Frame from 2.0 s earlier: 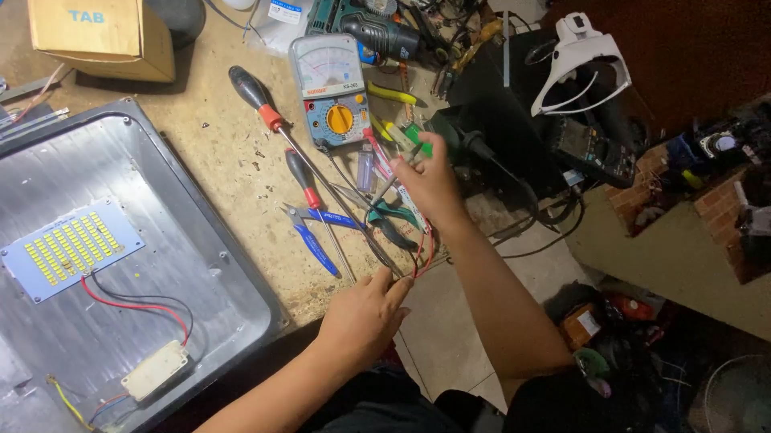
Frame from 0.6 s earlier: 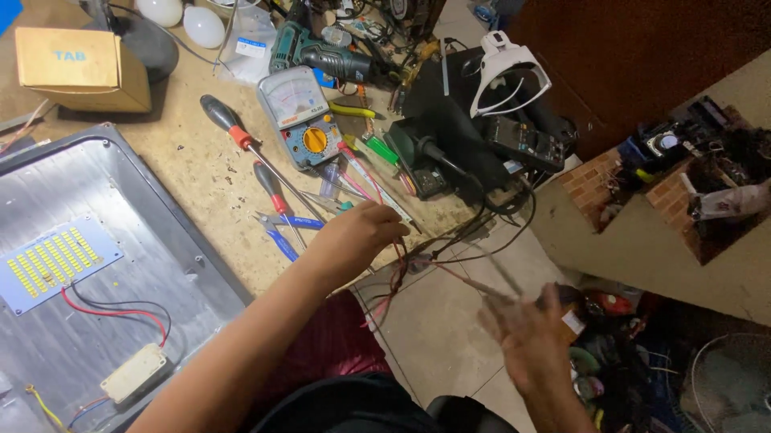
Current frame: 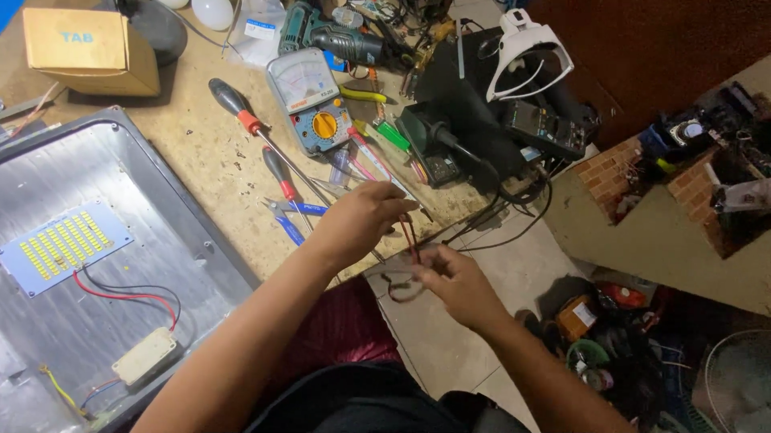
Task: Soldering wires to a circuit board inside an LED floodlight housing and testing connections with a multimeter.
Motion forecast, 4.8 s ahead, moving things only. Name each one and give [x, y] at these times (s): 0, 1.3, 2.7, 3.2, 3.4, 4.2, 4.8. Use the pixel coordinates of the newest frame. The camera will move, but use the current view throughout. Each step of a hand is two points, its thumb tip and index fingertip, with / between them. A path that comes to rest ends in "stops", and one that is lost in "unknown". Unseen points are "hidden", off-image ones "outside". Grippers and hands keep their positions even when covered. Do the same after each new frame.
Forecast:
grey multimeter probe with red tip and lead: hidden hidden hidden [337, 375] [276, 391] [137, 347] [353, 125]
grey multimeter probe with black tip and lead: hidden hidden [684, 257] [362, 361] [183, 419] outside outside
left hand: [398, 217]/[411, 208] [396, 247]/[394, 243] [376, 277]/[388, 267] [288, 360]/[288, 339] [178, 378]/[155, 363] [45, 382]/[43, 365] [4, 390]/[2, 374]
right hand: [415, 271]/[414, 265] [393, 302]/[414, 271] [625, 338]/[629, 316] [316, 401]/[284, 373] [259, 431]/[223, 382] [112, 354]/[83, 342] [334, 112]/[331, 103]

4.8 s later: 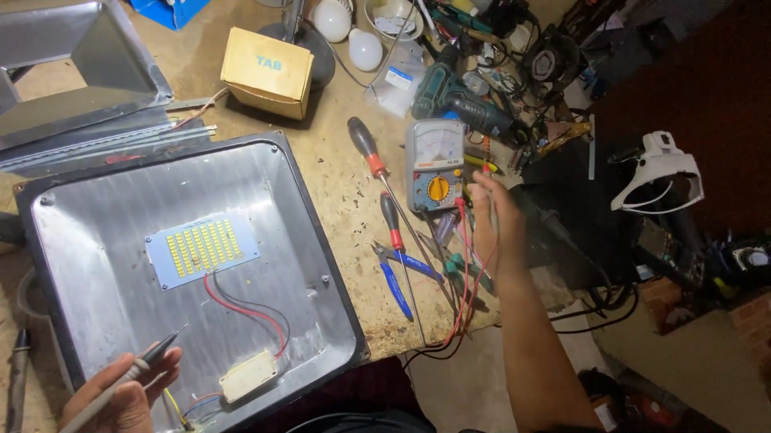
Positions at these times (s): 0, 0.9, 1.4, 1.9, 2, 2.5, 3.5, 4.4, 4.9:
grey multimeter probe with red tip and lead: [492, 204] [315, 376] [525, 288] [469, 354] [456, 368] outside [289, 397] [286, 431] [277, 292]
grey multimeter probe with black tip and lead: [118, 387] [170, 364] [167, 401] [216, 415] [225, 418] [258, 428] [223, 390] outside [71, 425]
left hand: [133, 382]/[125, 359] [203, 338]/[222, 327] [186, 398]/[176, 373] [180, 362]/[204, 357] [169, 354]/[182, 344] [330, 386]/[310, 390] [264, 366]/[239, 375] [239, 371]/[212, 379] [153, 334]/[151, 334]
right hand: [480, 190]/[472, 176] [297, 367]/[281, 342] [543, 296]/[502, 277] outside/[739, 428] outside outside [423, 212]/[423, 206] [276, 415]/[252, 395] [241, 301]/[232, 283]

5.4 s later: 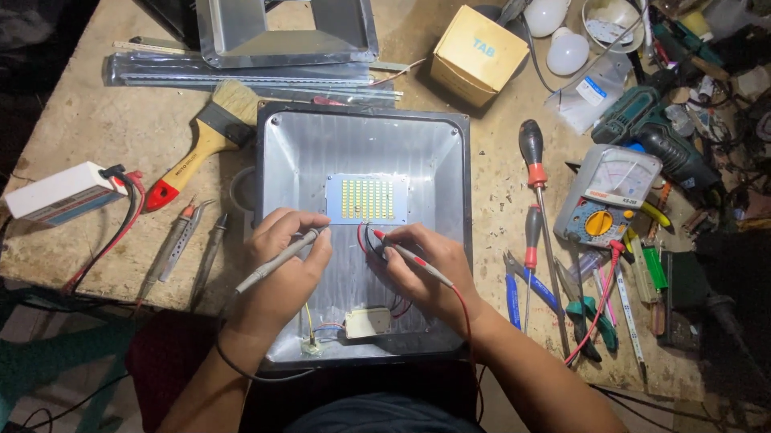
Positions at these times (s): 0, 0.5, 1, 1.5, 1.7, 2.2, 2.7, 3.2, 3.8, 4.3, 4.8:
grey multimeter probe with red tip and lead: [416, 260] [415, 257] [415, 254] [414, 255] [415, 256] [418, 253] [437, 247] stops
grey multimeter probe with black tip and lead: [277, 261] [293, 248] stops
right hand: [388, 250]/[387, 234] [387, 246]/[384, 233] [388, 244]/[385, 229] [388, 246]/[385, 230] [387, 244]/[384, 229] [392, 242]/[389, 229] [413, 233]/[413, 226] stops

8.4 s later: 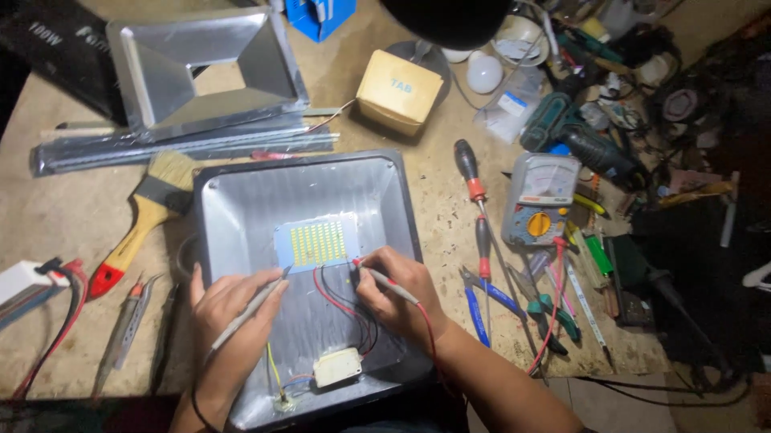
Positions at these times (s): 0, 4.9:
grey multimeter probe with red tip and lead: [389, 284] [475, 337]
grey multimeter probe with black tip and lead: [249, 312] [461, 312]
right hand: [364, 275]/[365, 271] [579, 150]/[584, 145]

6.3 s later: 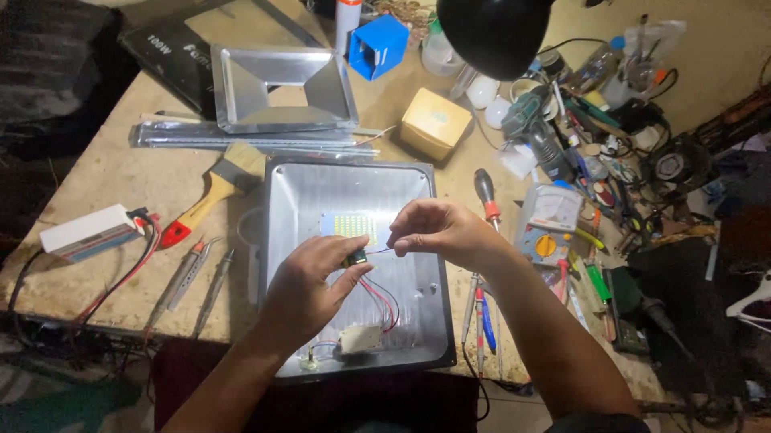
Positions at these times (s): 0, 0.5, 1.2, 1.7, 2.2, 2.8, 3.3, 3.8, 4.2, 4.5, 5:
small green circuit board with wires: [357, 256] [320, 252] [322, 237] [329, 231] [325, 233] [426, 232] [470, 261] [487, 262] [498, 265] [499, 272] [506, 276]
left hand: [369, 267]/[371, 240] [327, 260]/[328, 241] [324, 221]/[318, 213] [324, 217]/[325, 208] [318, 222]/[328, 213] [434, 247]/[426, 245] [470, 273]/[475, 270] [501, 275]/[512, 249] [504, 269]/[499, 253] [504, 259]/[500, 261] [511, 265]/[506, 268]
right hand: [396, 246]/[391, 230] [408, 245]/[401, 235] [357, 276]/[347, 268] [378, 261]/[376, 260] [385, 234]/[385, 235] [470, 252]/[458, 254] [473, 265]/[465, 259] [491, 269]/[487, 259] [511, 270]/[506, 261] [496, 286]/[507, 269] [504, 289]/[514, 272]

